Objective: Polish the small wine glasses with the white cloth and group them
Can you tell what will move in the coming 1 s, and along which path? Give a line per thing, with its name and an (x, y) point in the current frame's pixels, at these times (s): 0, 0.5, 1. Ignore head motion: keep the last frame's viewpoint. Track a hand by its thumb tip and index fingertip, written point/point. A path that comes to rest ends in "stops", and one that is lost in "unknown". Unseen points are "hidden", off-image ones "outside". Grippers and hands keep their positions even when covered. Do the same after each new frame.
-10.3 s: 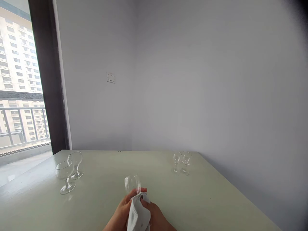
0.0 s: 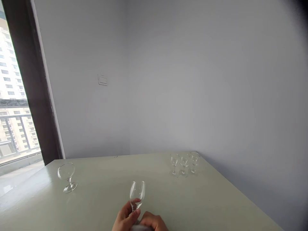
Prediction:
white cloth: hidden (142, 211) (138, 217)
small clear wine glass: (137, 199) (127, 197) (125, 200)
left hand: (138, 206)/(140, 202) (130, 197)/(134, 203) (136, 200)/(144, 200)

